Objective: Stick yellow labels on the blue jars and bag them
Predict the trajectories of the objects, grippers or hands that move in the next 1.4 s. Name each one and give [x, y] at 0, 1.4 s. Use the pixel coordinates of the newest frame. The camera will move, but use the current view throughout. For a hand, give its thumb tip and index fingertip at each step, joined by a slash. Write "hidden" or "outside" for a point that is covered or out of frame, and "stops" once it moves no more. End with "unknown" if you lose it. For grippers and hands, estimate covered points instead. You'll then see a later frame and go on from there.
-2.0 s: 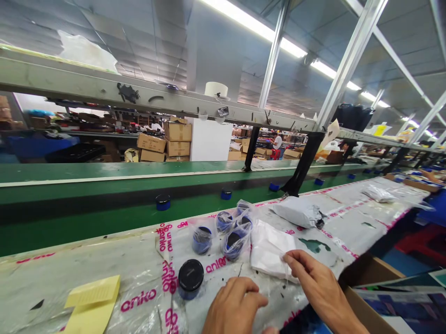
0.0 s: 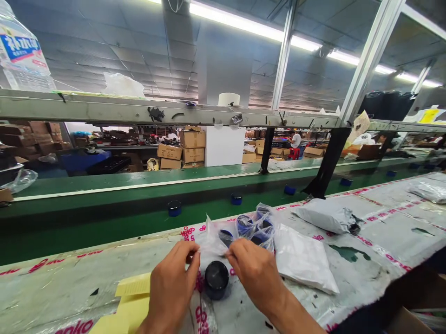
clear plastic bag: [215, 241] [214, 282]
left hand: [198, 252]/[200, 253] [193, 296]/[201, 300]
right hand: [230, 250]/[232, 260] [232, 298]/[228, 298]

